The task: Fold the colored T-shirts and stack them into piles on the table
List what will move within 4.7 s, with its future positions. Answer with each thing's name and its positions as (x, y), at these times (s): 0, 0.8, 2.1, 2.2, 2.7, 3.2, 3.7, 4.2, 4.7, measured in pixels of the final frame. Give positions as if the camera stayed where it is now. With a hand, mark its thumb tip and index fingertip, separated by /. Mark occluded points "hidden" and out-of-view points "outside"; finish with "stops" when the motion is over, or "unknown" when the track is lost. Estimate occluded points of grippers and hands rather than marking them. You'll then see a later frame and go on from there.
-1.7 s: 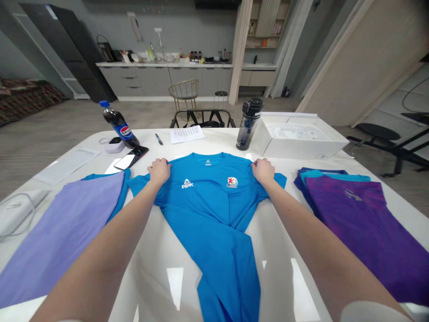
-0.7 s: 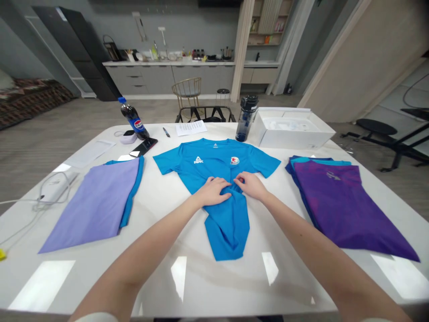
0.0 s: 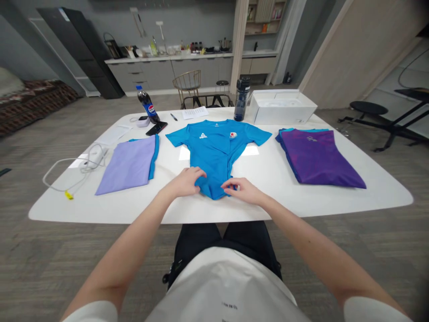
blue T-shirt with white chest logos: (213, 154) (219, 163) (221, 165) (220, 165) (221, 166) stops
left hand: (198, 185)/(207, 179) (188, 205)/(189, 202) (225, 212)/(224, 212) (225, 213)/(224, 215) (226, 197)/(222, 180) (230, 177)/(229, 165) (229, 146)/(226, 140) (238, 122)/(239, 121) (236, 122)/(236, 123)
right hand: (226, 188)/(222, 187) (273, 193)/(272, 193) (290, 211)/(282, 206) (291, 212)/(285, 210) (263, 192)/(260, 180) (251, 161)/(251, 157) (257, 134)/(259, 136) (267, 129)/(266, 132) (270, 126)/(268, 130)

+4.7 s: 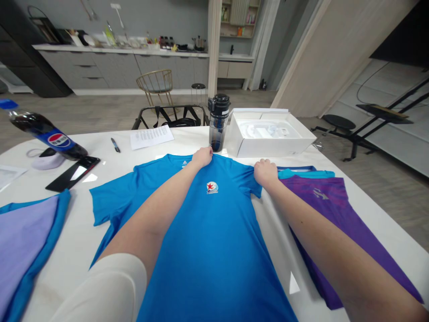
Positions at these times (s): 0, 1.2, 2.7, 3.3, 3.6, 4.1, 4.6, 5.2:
blue T-shirt with white chest logos: (194, 233) (181, 240) (177, 260) (165, 283) outside outside outside outside
left hand: (211, 154)/(212, 154) (184, 182)/(184, 182) (182, 191)/(181, 179) (211, 269)/(220, 258) outside outside outside outside
right hand: (258, 167)/(256, 168) (207, 159)/(204, 158) (200, 219)/(200, 208) outside outside outside outside outside

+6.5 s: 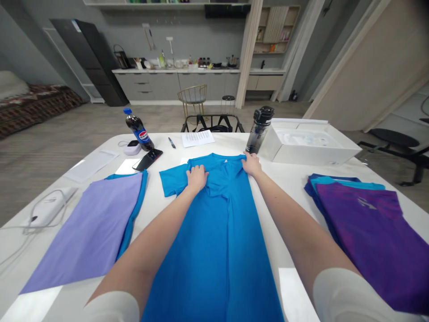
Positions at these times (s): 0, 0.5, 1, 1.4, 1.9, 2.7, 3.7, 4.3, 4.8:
blue T-shirt with white chest logos: (214, 224) (213, 221) (209, 221) (209, 218) (221, 222) (228, 221) (231, 242) (231, 252) (236, 279)
left hand: (208, 172)/(204, 171) (192, 168)/(189, 164) (164, 172)/(162, 175) (202, 151)/(196, 154) (209, 165)/(214, 161) (209, 155)/(208, 150) (216, 224)/(213, 209) (176, 319)/(173, 307) outside
right hand: (243, 160)/(244, 154) (240, 157)/(241, 155) (199, 159)/(196, 154) (204, 153)/(203, 152) (228, 169)/(232, 170) (245, 159)/(246, 156) (237, 183)/(237, 176) (209, 266)/(202, 260) (225, 281)/(216, 274)

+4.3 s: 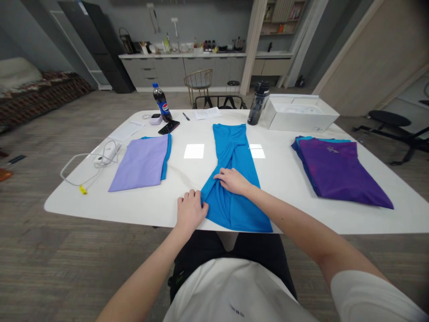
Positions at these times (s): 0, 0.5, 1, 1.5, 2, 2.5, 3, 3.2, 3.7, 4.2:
blue T-shirt with white chest logos: (235, 172) (238, 175) (238, 174) (238, 176) (238, 178) (239, 179) (239, 176) (240, 173) (236, 145) (233, 145)
left hand: (202, 201)/(200, 198) (225, 218)/(230, 215) (232, 220)/(239, 212) (221, 222)/(224, 218) (215, 229)/(221, 230) (209, 217)/(224, 223) (221, 224)/(224, 226) (224, 214)/(228, 215) (224, 124)/(224, 126) (223, 120)/(222, 122)
right hand: (221, 181)/(215, 179) (231, 184)/(226, 182) (240, 189)/(233, 188) (244, 211)/(237, 209) (251, 223)/(244, 222) (265, 219)/(251, 225) (269, 225)/(265, 225) (270, 212)/(265, 214) (252, 126)/(251, 128) (245, 126)/(246, 130)

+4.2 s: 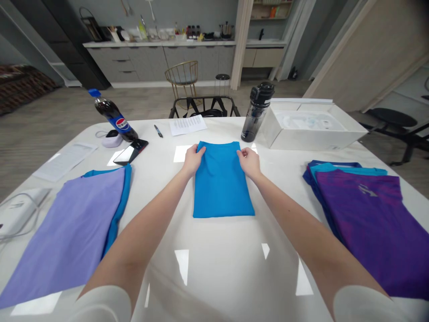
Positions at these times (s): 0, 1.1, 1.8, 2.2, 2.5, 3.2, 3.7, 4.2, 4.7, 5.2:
blue T-shirt with white chest logos: (221, 179) (220, 179) (220, 193) (222, 207) (222, 210) (222, 314) outside (227, 282) hidden hidden
left hand: (205, 144)/(205, 146) (218, 165)/(219, 158) (220, 199)/(215, 182) (204, 211)/(198, 196) (198, 211)/(200, 205) (189, 291)/(197, 278) (193, 252)/(190, 235) (196, 198)/(192, 198) (282, 301)/(271, 271) unknown
right hand: (238, 150)/(239, 154) (221, 161)/(219, 153) (225, 197)/(227, 182) (248, 207)/(253, 200) (249, 206)/(252, 208) (260, 276)/(263, 283) (254, 243)/(258, 231) (244, 198)/(246, 200) outside unknown

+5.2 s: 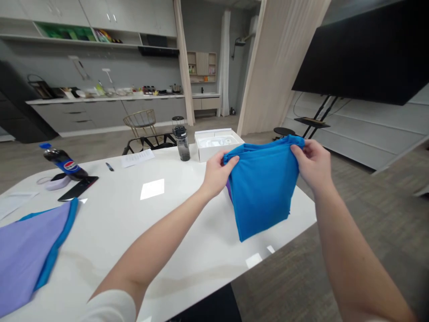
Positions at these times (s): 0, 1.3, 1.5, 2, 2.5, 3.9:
blue T-shirt with white chest logos: (263, 186) (245, 188) stops
lavender T-shirt: (27, 250) (27, 250) (1, 267) (19, 262) outside (173, 225)
left hand: (236, 156)/(236, 154) (91, 225)/(97, 217) (23, 242)/(23, 234) (9, 243)/(18, 242) (13, 253)/(21, 254) (175, 189)/(172, 186)
right hand: (288, 146)/(289, 144) (120, 223)/(120, 225) (88, 227)/(91, 228) (85, 226)/(91, 228) (47, 240)/(39, 239) (181, 234)/(183, 230)

